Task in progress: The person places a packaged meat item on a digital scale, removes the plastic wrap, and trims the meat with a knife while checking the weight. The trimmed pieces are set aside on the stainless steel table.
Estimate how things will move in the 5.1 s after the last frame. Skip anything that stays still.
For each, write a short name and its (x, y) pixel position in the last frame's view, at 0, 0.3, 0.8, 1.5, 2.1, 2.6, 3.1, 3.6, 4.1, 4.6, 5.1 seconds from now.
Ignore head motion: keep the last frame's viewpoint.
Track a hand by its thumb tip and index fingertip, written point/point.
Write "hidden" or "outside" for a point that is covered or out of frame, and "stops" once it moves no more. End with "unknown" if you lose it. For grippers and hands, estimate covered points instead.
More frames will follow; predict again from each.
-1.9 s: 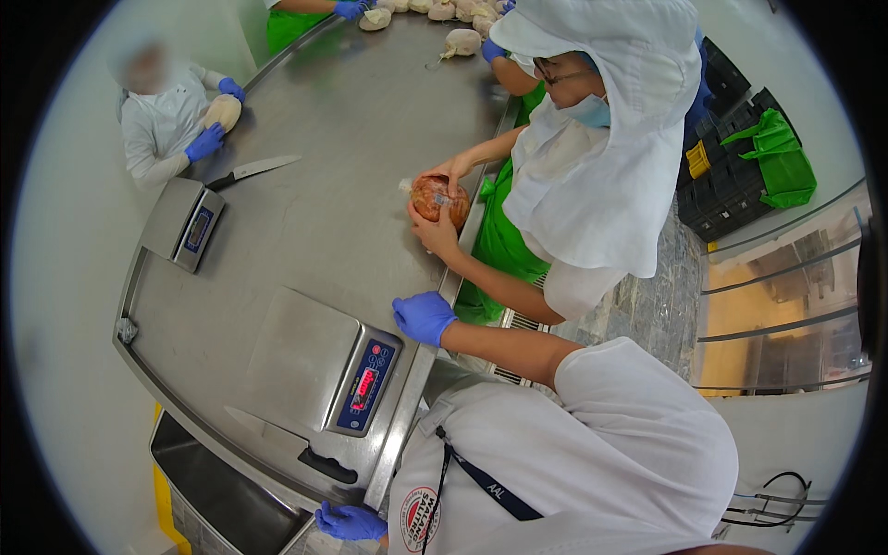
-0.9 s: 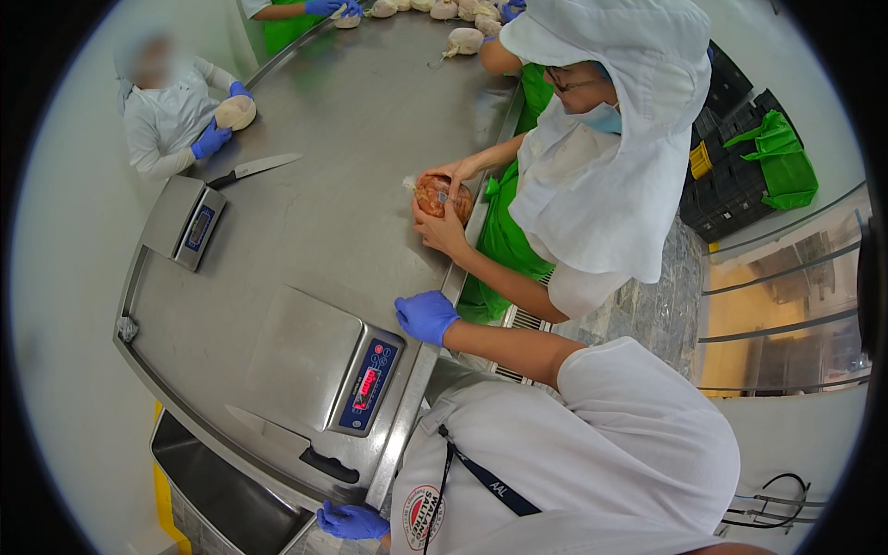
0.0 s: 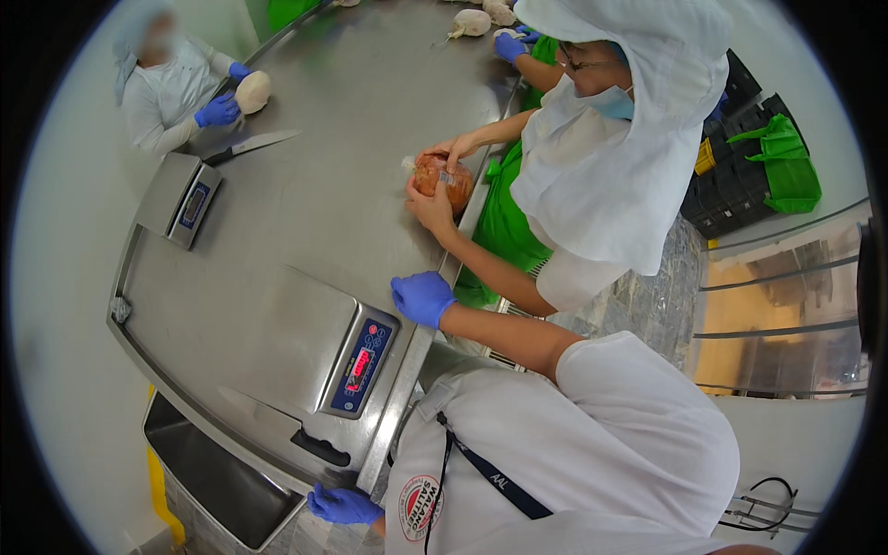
right hand: (397, 296)/(403, 293) (398, 295)/(404, 291) (397, 294)/(404, 292) (397, 296)/(402, 292) (400, 297)/(408, 292) (400, 290)/(408, 285) (344, 397)/(330, 405) (336, 402)/(323, 389) (390, 295)/(398, 292) (401, 290)/(409, 287) (398, 289)/(405, 285)

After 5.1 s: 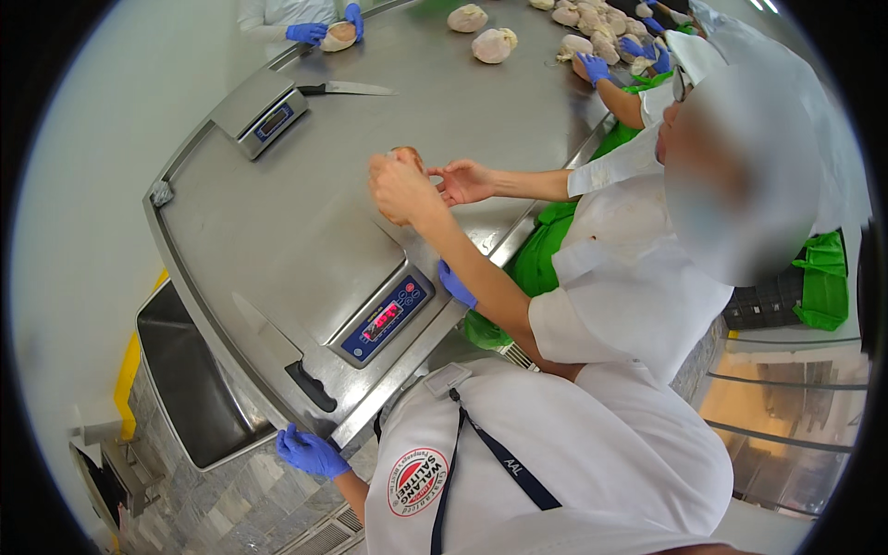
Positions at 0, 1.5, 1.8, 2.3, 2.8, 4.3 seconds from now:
round pink chunk of meat: hidden (495, 45) (495, 45) (495, 45) (490, 39) (479, 197)
left hand: (296, 434)/(290, 427) (293, 433)/(288, 427) (285, 410)/(277, 407) (276, 368)/(271, 364) (307, 307)/(305, 296) (487, 234)/(453, 215)
right hand: (440, 264)/(447, 263) (434, 250)/(437, 248) (388, 214)/(388, 211) (427, 90)/(445, 83) (477, 66)/(495, 52) (499, 202)/(477, 197)

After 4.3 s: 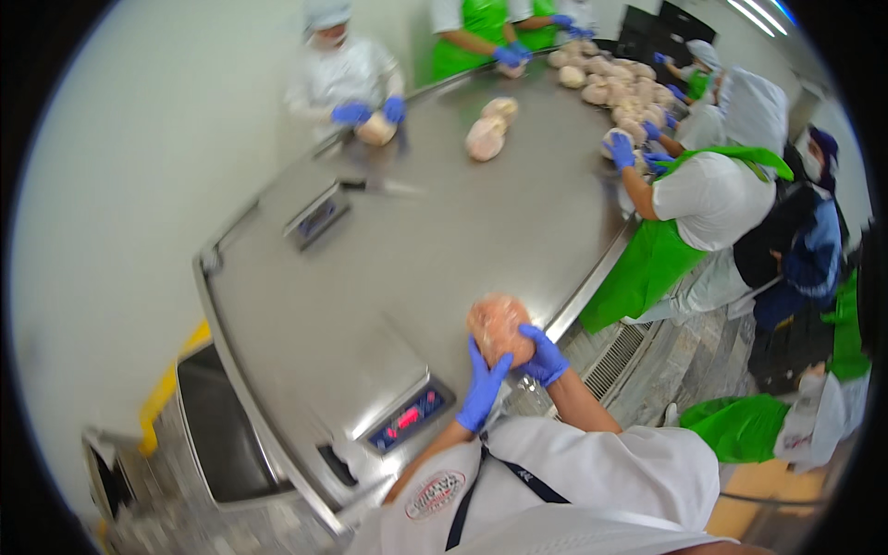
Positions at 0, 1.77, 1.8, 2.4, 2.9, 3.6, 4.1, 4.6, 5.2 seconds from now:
large black-handled knife: (319, 436) (313, 368) (313, 368) (343, 294) (359, 340) (349, 339) (373, 366) (343, 341) (342, 342)
round pink chunk of meat: (499, 330) hidden hidden (352, 401) (353, 368) (364, 365) (364, 363) stops
thin strip of meat trimming: hidden hidden hidden hidden hidden hidden hidden (365, 335) (392, 337)
left hand: (508, 355)/(480, 332) (316, 433)/(342, 423) (325, 431)/(348, 417) (373, 382)/(329, 359) (378, 360)/(325, 348) (372, 377)/(332, 337) (372, 362)/(333, 338) (370, 363)/(329, 342) (374, 367)/(338, 334)
right hand: (521, 326)/(503, 315) (308, 433)/(294, 415) (307, 426)/(291, 409) (380, 323)/(389, 302) (405, 350)/(406, 318) (395, 351)/(386, 319) (417, 370)/(411, 337) (391, 356)/(390, 331) (388, 349)/(379, 324)

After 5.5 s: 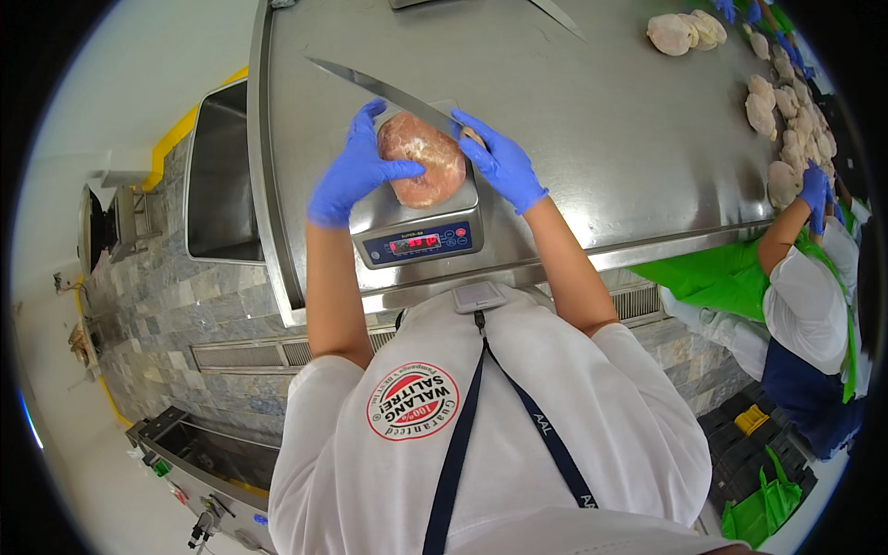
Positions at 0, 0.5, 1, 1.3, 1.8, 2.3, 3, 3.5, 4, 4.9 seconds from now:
large black-handled knife: (413, 105) (416, 158) (408, 106) (475, 68) (467, 158) (401, 190) (383, 180) (369, 134) (356, 126) (375, 121)
round pink chunk of meat: (422, 158) (423, 153) (422, 163) (436, 172) (402, 171) (398, 171) (412, 168) (407, 160) (411, 159) (416, 165)
thin strip of meat trimming: (472, 136) (479, 163) (465, 131) hidden hidden hidden (530, 179) stops
left hand: (420, 160)/(392, 113) (432, 159)/(393, 109) (432, 169)/(407, 112) (429, 181)/(400, 122) (388, 174)/(363, 135) (390, 173)/(393, 132) (391, 162)/(391, 126) (408, 160)/(380, 119) (426, 159)/(396, 111) (440, 173)/(408, 123)
right hand: (459, 147)/(460, 111) (462, 177)/(471, 130) (447, 138)/(460, 99) (499, 117)/(495, 110) (514, 193)/(537, 146) (452, 187)/(439, 129) (424, 174)/(416, 120) (423, 164)/(444, 117) (402, 147)/(421, 106) (420, 152)/(441, 111)

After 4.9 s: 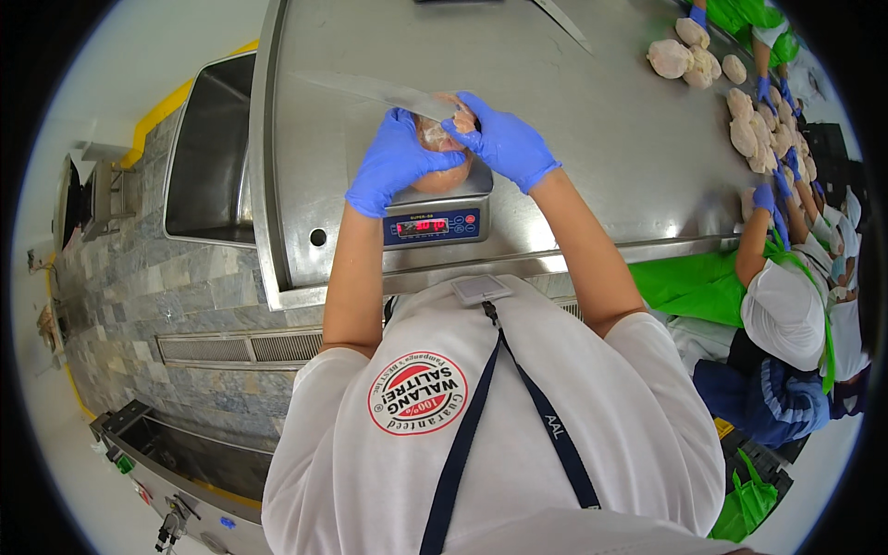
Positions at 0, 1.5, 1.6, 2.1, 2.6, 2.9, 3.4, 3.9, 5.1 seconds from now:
large black-handled knife: (402, 97) (430, 137) (423, 136) (406, 119) (409, 116) (418, 117) (403, 106) (421, 94) (419, 129)
left hand: (462, 155)/(432, 105) (457, 151)/(420, 118) (458, 155)/(423, 122) (450, 141)/(422, 110) (444, 137)/(418, 107) (441, 133)/(418, 101) (446, 134)/(427, 95) (444, 141)/(430, 106) (445, 146)/(417, 97)
right hand: (447, 132)/(465, 98) (476, 167)/(505, 117) (466, 163)/(488, 114) (450, 147)/(465, 99) (450, 138)/(468, 98) (455, 138)/(467, 95) (450, 126)/(459, 96) (453, 112)/(461, 89) (460, 175)/(485, 121)

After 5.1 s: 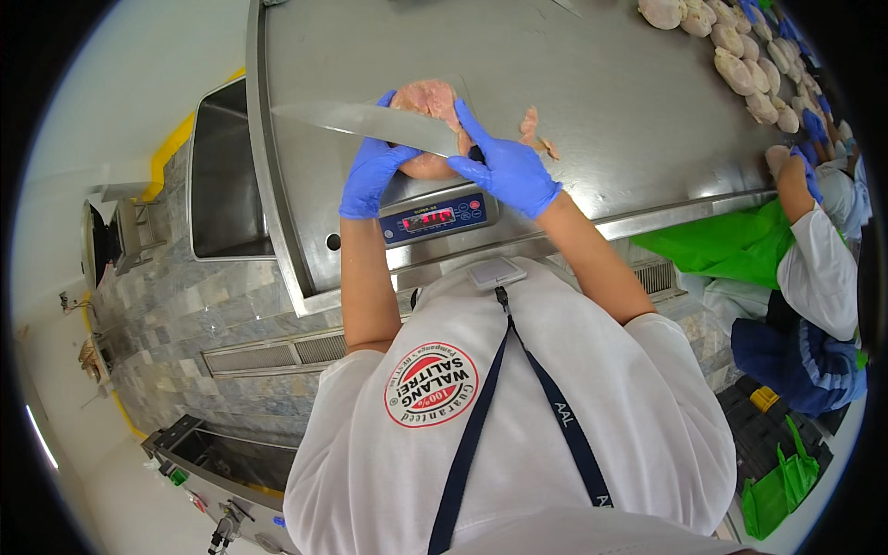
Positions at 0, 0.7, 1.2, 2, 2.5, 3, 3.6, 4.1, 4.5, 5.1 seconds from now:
large black-handled knife: (402, 128) (406, 72) (428, 130) (407, 106) (487, 94) (526, 89) (458, 139) (430, 149) (443, 73) (451, 136)
round pink chunk of meat: (427, 129) (444, 144) (446, 136) (451, 138) (437, 144) (432, 147) (449, 140) (450, 139) (470, 150) (461, 141)
left hand: (429, 140)/(398, 96) (445, 148)/(411, 101) (458, 151)/(432, 113) (480, 154)/(430, 86) (426, 174)/(387, 100) (339, 145)/(309, 125) (473, 161)/(419, 104) (461, 164)/(424, 103) (484, 183)/(452, 111) (482, 172)/(453, 128)
right hand: (450, 166)/(469, 106) (451, 119)/(472, 71) (480, 173)/(496, 121) (460, 139)/(472, 93) (508, 139)/(518, 118) (526, 133)/(546, 103) (499, 189)/(516, 149) (481, 182)/(495, 131) (479, 112)/(500, 71) (505, 166)/(518, 121)

